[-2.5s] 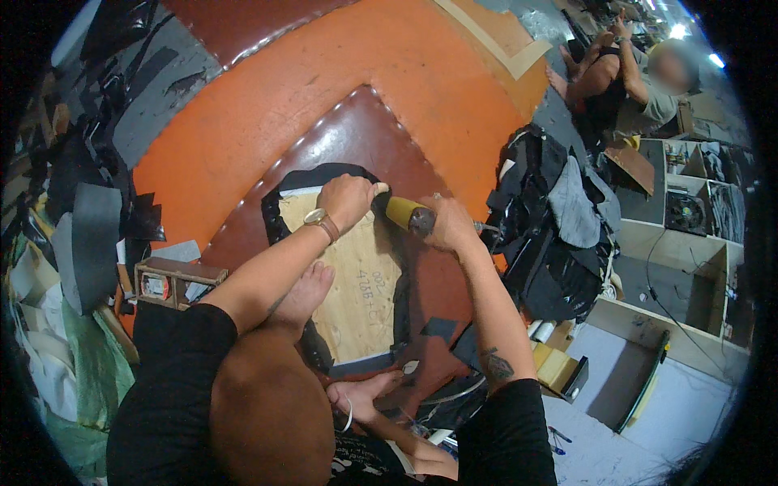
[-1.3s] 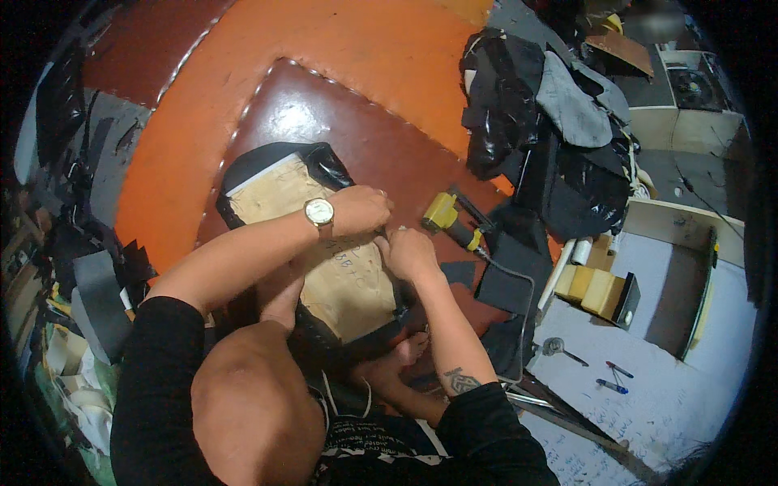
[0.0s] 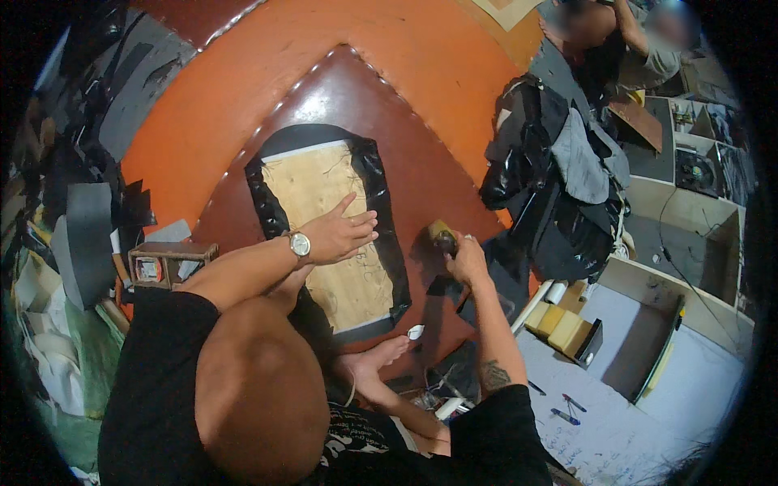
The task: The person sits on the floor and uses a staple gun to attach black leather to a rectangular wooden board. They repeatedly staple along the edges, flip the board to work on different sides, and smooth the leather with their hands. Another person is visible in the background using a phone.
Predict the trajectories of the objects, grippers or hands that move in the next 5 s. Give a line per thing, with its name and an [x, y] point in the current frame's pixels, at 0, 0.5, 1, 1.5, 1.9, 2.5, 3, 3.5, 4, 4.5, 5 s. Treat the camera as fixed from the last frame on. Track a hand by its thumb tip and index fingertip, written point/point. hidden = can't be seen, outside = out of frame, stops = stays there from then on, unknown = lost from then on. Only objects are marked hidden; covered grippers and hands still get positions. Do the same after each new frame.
yellow pneumatic staple gun: [447, 243] [430, 235] [459, 260] [459, 260] [459, 260] [452, 257] [442, 302] [423, 284] [426, 288] [428, 271] [426, 250]
left hand: [356, 247]/[373, 231] [356, 245]/[372, 228] [380, 267]/[402, 257] [381, 283]/[392, 278] [369, 279]/[388, 273] [366, 281]/[384, 276] [370, 282]/[382, 277] [372, 284]/[381, 275] [368, 264]/[395, 247] [336, 279]/[380, 258] [342, 268]/[380, 261]
right hand: [446, 257]/[451, 227] [437, 254]/[432, 221] [382, 286]/[409, 285] [386, 300]/[390, 305] [380, 286]/[383, 287] [443, 274]/[459, 242] [452, 314]/[436, 290] [441, 286]/[435, 278] [444, 297]/[432, 276] [445, 283]/[431, 259] [438, 264]/[428, 237]

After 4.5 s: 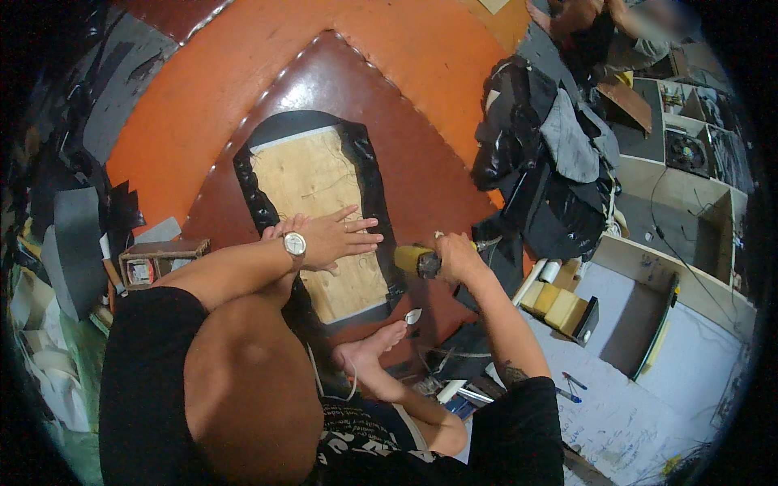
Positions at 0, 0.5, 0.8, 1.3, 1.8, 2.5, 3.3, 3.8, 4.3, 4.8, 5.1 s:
wooden board with black leather cover: [323, 221] [324, 224] [332, 225] [328, 225] [328, 225] [324, 225] [324, 225] [324, 224] [334, 223] [398, 191] [405, 270]
yellow pneumatic staple gun: [423, 260] [421, 239] [441, 208] [441, 218] [441, 218] [431, 218] [402, 180] [393, 152] [449, 210] stops
left hand: [331, 272]/[374, 248] [336, 260]/[375, 252] [355, 179]/[387, 164] [361, 182]/[373, 177] [348, 190]/[362, 180] [336, 192]/[357, 177] [338, 193]/[358, 179] [335, 194]/[355, 181] [286, 139]/[272, 146] [375, 179]/[431, 123] [367, 250]/[403, 162]
right hand: [441, 271]/[426, 248] [433, 253]/[421, 226] [416, 224]/[447, 199] [369, 193]/[375, 201] [355, 201]/[362, 207] [438, 234]/[425, 206] [417, 194]/[405, 172] [405, 172]/[402, 149] [407, 261]/[391, 268] [410, 201]/[396, 190] [505, 273]/[447, 232]

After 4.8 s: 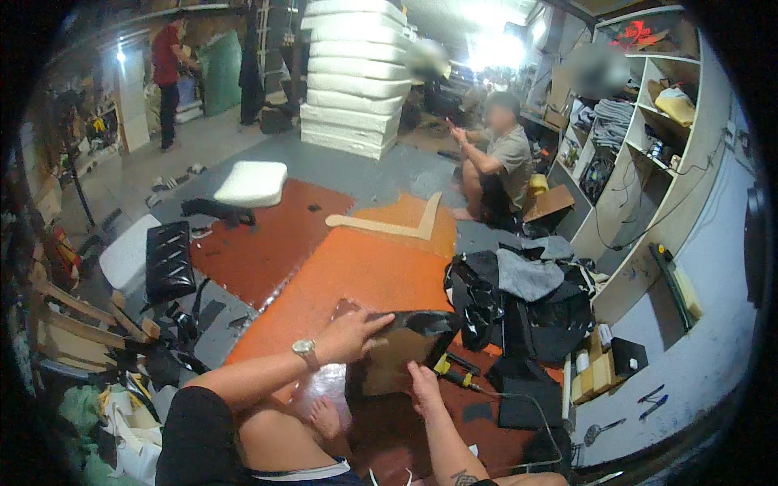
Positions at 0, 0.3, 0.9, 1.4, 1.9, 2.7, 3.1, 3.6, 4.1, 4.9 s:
wooden board with black leather cover: [395, 352] [404, 374] [416, 381] [415, 357] [404, 353] [400, 345] [408, 350] [407, 354] [403, 368] [405, 370]
yellow pneumatic staple gun: [455, 369] [455, 369] [455, 369] [455, 369] [455, 369] [436, 383] [452, 380] [457, 383] [477, 425] [477, 425]
left hand: [374, 340]/[384, 314] [386, 374]/[382, 331] [383, 371]/[396, 349] [397, 360]/[400, 326] [415, 339]/[411, 318] [399, 330]/[402, 305] [408, 337]/[408, 315] [403, 346]/[408, 322] [416, 352]/[431, 323] [429, 352]/[459, 338]
right hand: [409, 361]/[404, 363] [440, 347]/[415, 351] [427, 373]/[413, 391] [427, 346]/[415, 365] [406, 346]/[396, 365] [431, 400]/[443, 386] [432, 388]/[435, 383] [441, 392]/[449, 386] [436, 354]/[425, 365] [451, 351]/[436, 359]

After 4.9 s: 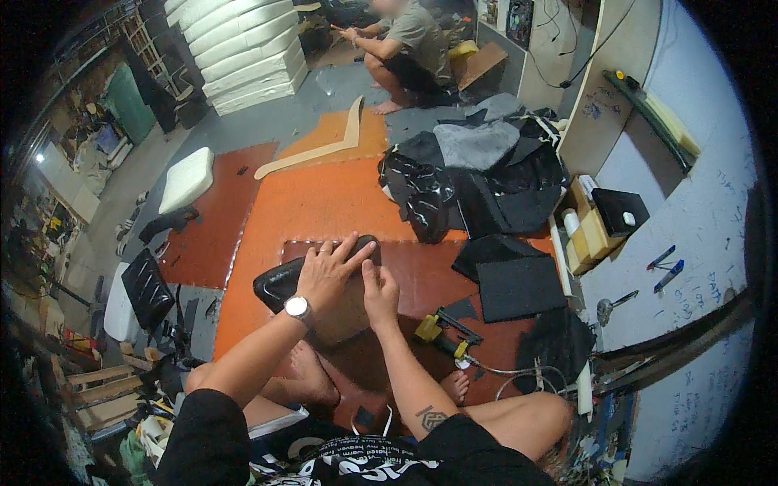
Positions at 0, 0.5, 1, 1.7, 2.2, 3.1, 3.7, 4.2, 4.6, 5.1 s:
wooden board with black leather cover: [326, 296] [330, 293] [335, 289] [332, 292] [330, 295] [330, 300] [344, 301] [332, 302] [332, 297] [328, 295]
yellow pneumatic staple gun: [445, 334] [445, 334] [453, 332] [417, 292] [397, 300] [391, 305] [444, 337] [444, 337] [444, 337] [443, 330]
left hand: [347, 268]/[372, 244] [370, 267]/[365, 232] [375, 257]/[359, 235] [371, 263]/[355, 243] [361, 265]/[355, 247] [331, 301]/[347, 246] [288, 323]/[291, 288] [289, 315]/[280, 286] [296, 316]/[283, 293] [296, 291]/[278, 273]
right hand: [368, 261]/[362, 273] [374, 264]/[366, 272] [418, 302]/[423, 296] [400, 296]/[404, 291] [379, 303]/[386, 296] [373, 311]/[383, 302] [327, 312]/[316, 331] [302, 320]/[312, 350] [335, 320]/[338, 323] [422, 348]/[455, 322]

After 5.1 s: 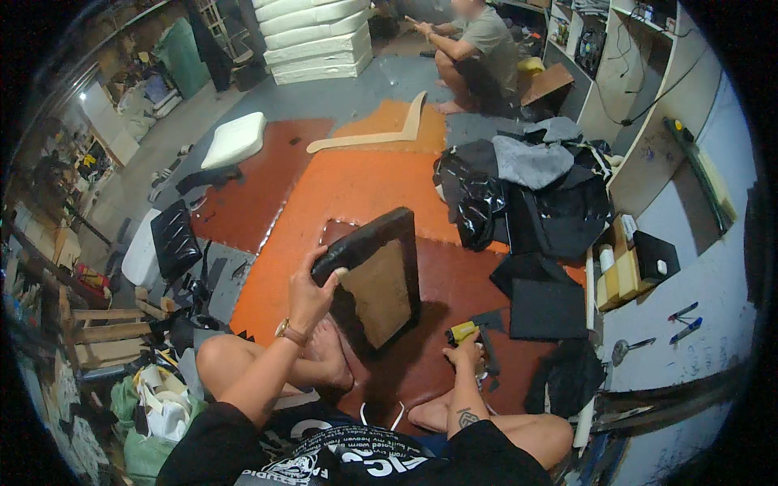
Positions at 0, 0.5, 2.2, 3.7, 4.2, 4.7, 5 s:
wooden board with black leather cover: [372, 282] [375, 282] [395, 353] stops
yellow pneumatic staple gun: [469, 338] [398, 323] [474, 335] [469, 303] [435, 307] [429, 277] [443, 278]
left hand: [343, 272]/[328, 251] [344, 291]/[328, 267] [263, 382]/[282, 368] [282, 388]/[283, 389] [287, 387]/[279, 391] [285, 385]/[276, 392] [288, 375]/[281, 383]
right hand: [443, 351]/[480, 332] [380, 324]/[386, 309] [495, 302]/[470, 297] [482, 270]/[465, 274] [468, 269]/[439, 269] [446, 229]/[437, 229] [457, 229]/[439, 232]

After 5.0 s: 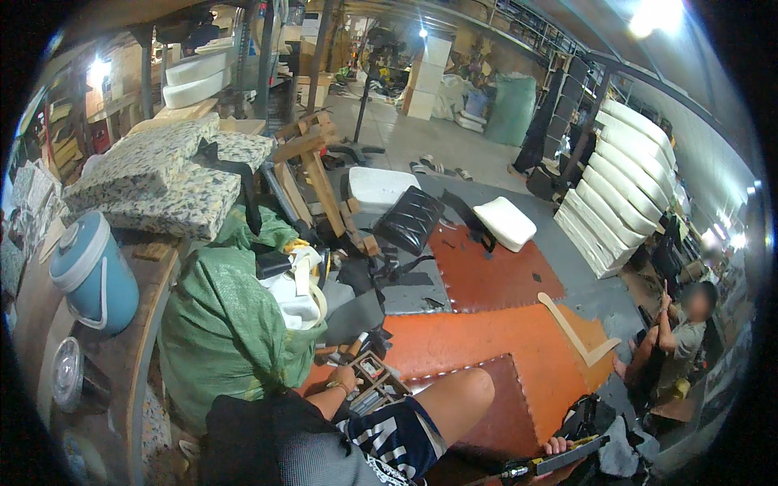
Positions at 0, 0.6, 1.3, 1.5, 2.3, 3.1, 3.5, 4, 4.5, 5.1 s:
yellow pneumatic staple gun: [563, 457] [554, 452] [539, 439] [539, 439] [533, 428] [549, 428] [548, 424] [543, 419] [550, 393] [575, 384]
strip of staples: hidden hidden hidden hidden [563, 382] [586, 404] [583, 397] hidden hidden hidden
left hand: [357, 381]/[344, 377] [349, 379]/[337, 372] [520, 361]/[511, 373] [542, 419]/[524, 442] [581, 378]/[574, 384] [595, 413]/[573, 413] [590, 406]/[571, 405] [542, 431]/[575, 381] [585, 368]/[566, 363] [606, 464]/[620, 457]
right hand: [582, 441]/[577, 434] [577, 450]/[566, 439] [572, 440]/[553, 428] [568, 440]/[553, 423] [571, 429]/[552, 414] [573, 425]/[557, 411] [574, 424]/[555, 413] [570, 421]/[552, 405] [567, 409]/[542, 383] [545, 417]/[540, 397]

